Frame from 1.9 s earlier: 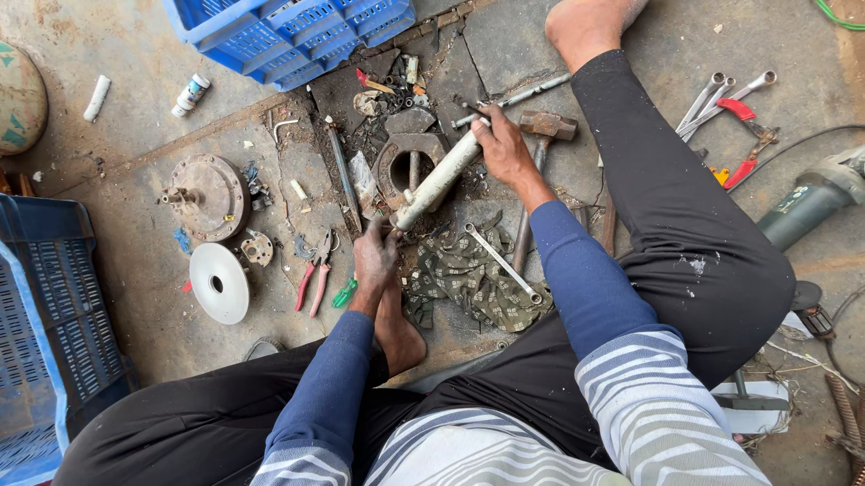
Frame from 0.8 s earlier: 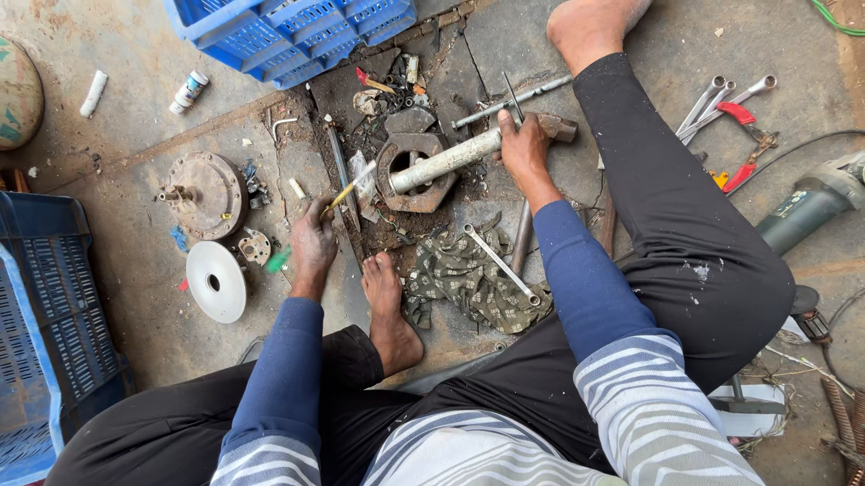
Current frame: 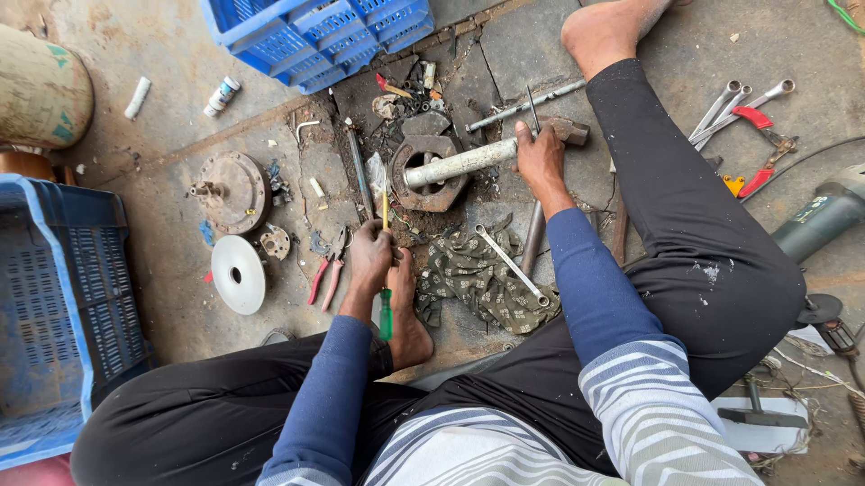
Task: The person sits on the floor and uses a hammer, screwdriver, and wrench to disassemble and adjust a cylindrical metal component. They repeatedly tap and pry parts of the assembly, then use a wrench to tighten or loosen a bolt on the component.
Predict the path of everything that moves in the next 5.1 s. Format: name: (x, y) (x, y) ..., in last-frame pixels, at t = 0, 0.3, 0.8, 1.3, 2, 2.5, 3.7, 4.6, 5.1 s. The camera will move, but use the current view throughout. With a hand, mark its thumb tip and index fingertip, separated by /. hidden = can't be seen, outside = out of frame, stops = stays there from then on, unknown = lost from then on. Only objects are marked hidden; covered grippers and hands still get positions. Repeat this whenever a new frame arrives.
off-white metal pipe: (465, 162) (462, 161) (478, 158) (460, 165) (448, 166) (450, 167) (452, 192) (447, 205) (529, 204)
long green-handled screwdriver with yellow shaft: (385, 250) (393, 261) (402, 262) (400, 259) (404, 231) (409, 247) (369, 259) stops
thin dark metal wrench: (532, 108) (528, 106) (538, 97) (474, 112) (453, 118) (452, 118) (479, 141) (524, 187) (602, 158)
left hand: (386, 231)/(387, 224) (396, 239)/(397, 232) (404, 248)/(406, 240) (404, 246)/(403, 240) (414, 222)/(410, 219) (414, 232)/(411, 232) (446, 196)/(470, 201) (422, 194)/(429, 191) (493, 228)/(479, 215)
right hand: (520, 125)/(535, 136) (516, 120)/(537, 128) (528, 115)/(541, 123) (475, 130)/(498, 125) (455, 138)/(480, 127) (455, 140)/(480, 132) (474, 161)/(491, 165) (500, 208)/(519, 204) (572, 183)/(596, 181)

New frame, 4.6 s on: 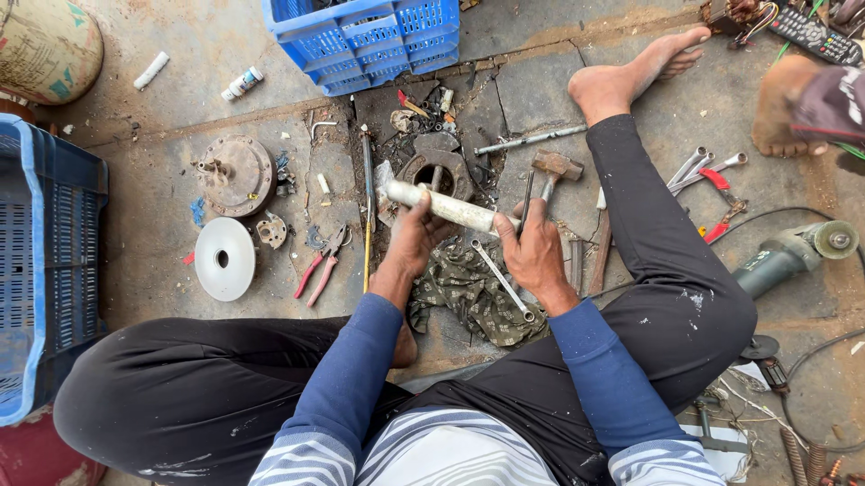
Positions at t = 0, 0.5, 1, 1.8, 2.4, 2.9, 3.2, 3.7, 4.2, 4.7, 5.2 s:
off-white metal pipe: (449, 208) (531, 212) (546, 232) (466, 196) (478, 196) (478, 193) (477, 188) (486, 180) (490, 163) stops
thin dark metal wrench: (526, 200) (601, 182) (589, 198) (535, 186) (539, 186) (533, 198) (536, 191) (552, 182) (540, 168) hidden hidden
left hand: (425, 195)/(429, 195) (483, 239)/(470, 227) (509, 263)/(496, 217) (505, 223)/(494, 193) (500, 210)/(500, 196) (505, 210)/(503, 193) (521, 204)/(534, 167) (518, 199)/(531, 174) (526, 176)/(517, 164) (530, 169)/(536, 141) (527, 194)/(525, 158)
right hand: (501, 215)/(517, 215) (573, 199)/(592, 201) (565, 213)/(580, 218) (511, 200)/(518, 202) (514, 202)/(575, 151) (520, 205)/(529, 185) (525, 199)/(537, 190) (547, 181)/(550, 177) (538, 173)/(547, 177) (528, 162)/(539, 164) (506, 179)/(539, 169)

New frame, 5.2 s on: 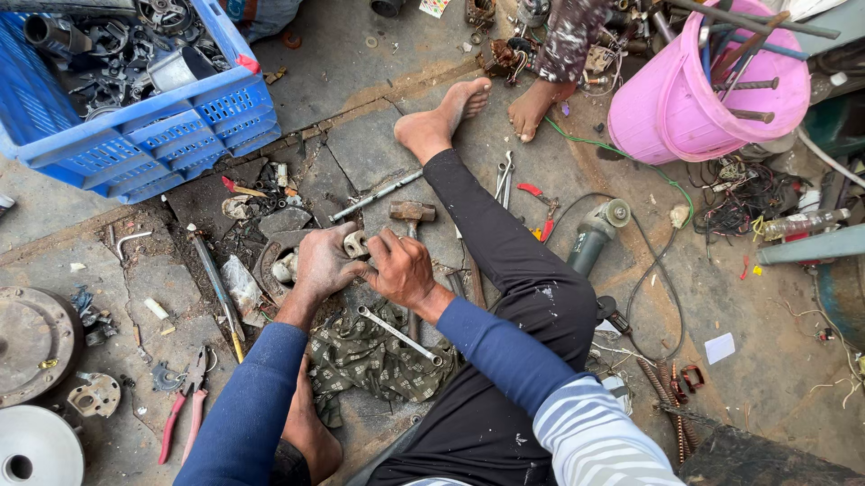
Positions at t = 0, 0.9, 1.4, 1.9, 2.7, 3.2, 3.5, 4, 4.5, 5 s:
off-white metal pipe: (322, 257) (314, 266) (319, 266) (317, 268) (313, 270) (307, 268) stops
thin dark metal wrench: hidden (371, 247) (372, 251) (372, 256) (387, 242) (382, 256) (373, 262) (380, 266) stops
left hand: (369, 268)/(354, 237) (361, 254)/(347, 242) (363, 266)/(354, 251) (355, 273)/(355, 248) (358, 269)/(352, 248) (350, 266)/(339, 261) (353, 270)/(338, 265) (355, 273)/(340, 268) (357, 269)/(340, 263) (353, 267)/(335, 258)
right hand: (347, 266)/(372, 247) (368, 255)/(377, 251) (371, 258)/(373, 243) (369, 265)/(371, 254) (395, 252)/(390, 237) (382, 254)/(384, 249) (374, 260)/(368, 253) (376, 266)/(378, 263) (386, 262)/(388, 269) (380, 267)/(385, 263)

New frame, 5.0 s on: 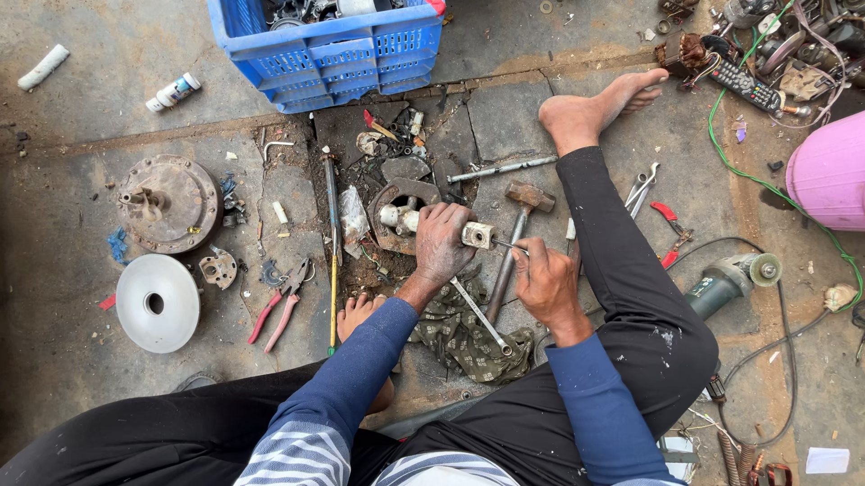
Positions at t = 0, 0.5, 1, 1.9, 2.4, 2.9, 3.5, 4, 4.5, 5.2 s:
off-white metal pipe: (437, 225) (439, 225) (442, 219) (460, 236) (456, 244) (461, 268) (467, 278) (475, 287) (479, 284) (456, 232)
thin dark metal wrench: (512, 247) (511, 241) (516, 237) (519, 229) (521, 233) (515, 258) (483, 262) (496, 274) (505, 267) (527, 230)
left hand: (483, 236)/(470, 221) (483, 240)/(475, 226) (481, 236)/(473, 218) (502, 234)/(487, 225) (501, 235)/(485, 227) (493, 250)/(479, 247) (487, 275)/(465, 247) (491, 298)/(479, 261) (476, 295)/(476, 268) (439, 300)/(417, 280)
right hand: (515, 247)/(520, 245) (514, 243)/(520, 240) (513, 239)/(518, 240) (521, 226)/(535, 228) (524, 231)/(532, 219) (504, 265)/(520, 236) (470, 300)/(492, 263) (474, 305)/(487, 276) (479, 294)/(494, 278) (481, 232)/(488, 222)

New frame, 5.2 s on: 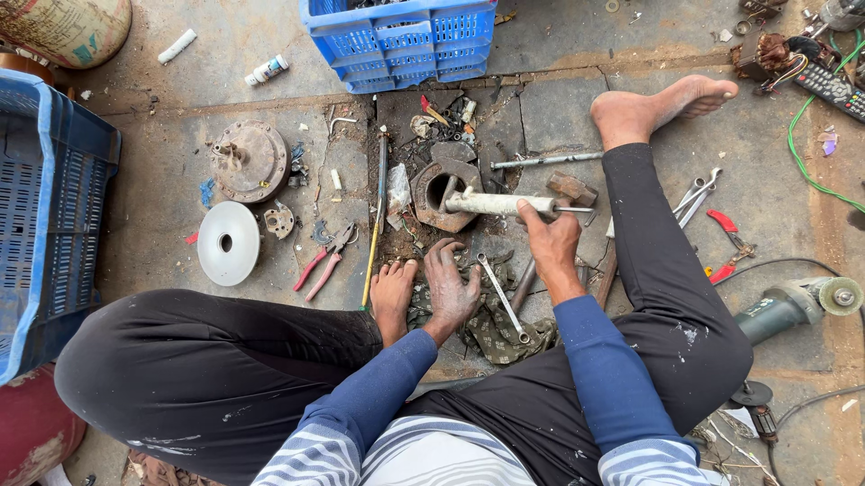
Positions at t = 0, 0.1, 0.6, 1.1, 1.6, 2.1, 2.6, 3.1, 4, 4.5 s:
off-white metal pipe: (500, 204) (500, 202) (499, 198) (480, 200) (430, 159) (415, 143) (493, 178) (505, 193) stops
long green-handled screwdriver with yellow shaft: (372, 254) (372, 254) (372, 254) (372, 254) (372, 254) (372, 254) (372, 254) (372, 254) (401, 206) (432, 231)
thin dark metal wrench: (572, 209) (571, 208) (573, 197) (522, 206) (404, 131) (383, 113) (548, 175) (578, 190) (571, 181) (565, 181)
left hand: (476, 270)/(458, 246) (475, 268)/(458, 246) (467, 262)/(457, 254) (462, 230)/(451, 213) (450, 186)/(440, 183) (434, 171)/(428, 165) (475, 205)/(464, 176) (370, 253)/(338, 247) (404, 209)/(402, 200) (430, 240)/(436, 221)
right hand: (523, 205)/(534, 199) (522, 203)/(534, 200) (525, 188)/(542, 195) (485, 202)/(503, 186) (418, 165)/(443, 149) (397, 147)/(419, 132) (496, 177)/(512, 174) (532, 188)/(547, 177) (514, 192)/(541, 176) (509, 194)/(549, 167)

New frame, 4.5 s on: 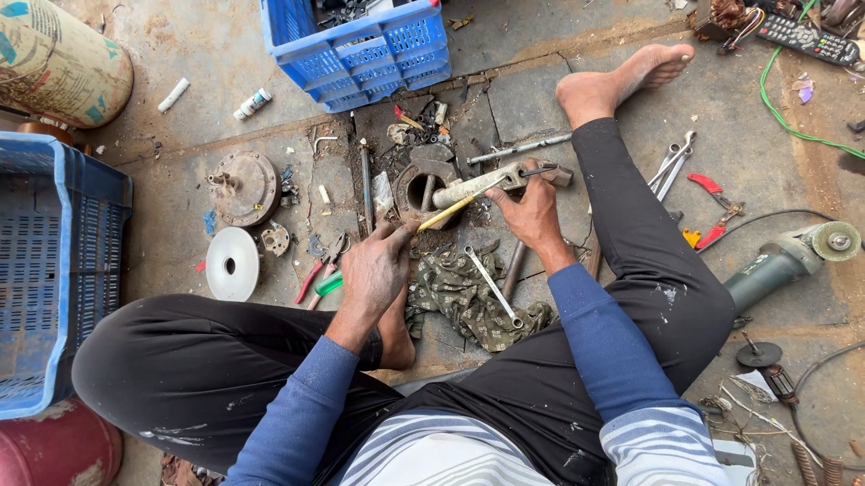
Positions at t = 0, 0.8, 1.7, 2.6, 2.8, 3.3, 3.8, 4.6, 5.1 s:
off-white metal pipe: (480, 185) (481, 187) (457, 188) (456, 187) (447, 187) (443, 182) (431, 159) (429, 179) (418, 179)
long green-handled screwdriver with yellow shaft: (412, 232) (414, 229) (355, 180) (354, 179) (345, 180) (354, 188) (352, 179) (366, 187) (367, 189)
thin dark metal wrench: (539, 170) (532, 174) (467, 176) (473, 173) (453, 177) hidden hidden hidden hidden
left hand: (413, 241)/(417, 223) (419, 236)/(417, 224) (368, 186)/(363, 180) (382, 184)/(370, 186) (376, 191)/(364, 190) (382, 183)/(373, 192) (363, 173)/(358, 190) (395, 182)/(382, 188) (396, 190)/(385, 186)
right hand: (487, 190)/(523, 159) (484, 193)/(520, 164) (453, 197)/(475, 176) (451, 197)/(472, 175) (436, 200)/(459, 176) (442, 221)/(462, 163) (438, 204)/(455, 156) (419, 152)/(431, 116) (393, 135)/(418, 137)

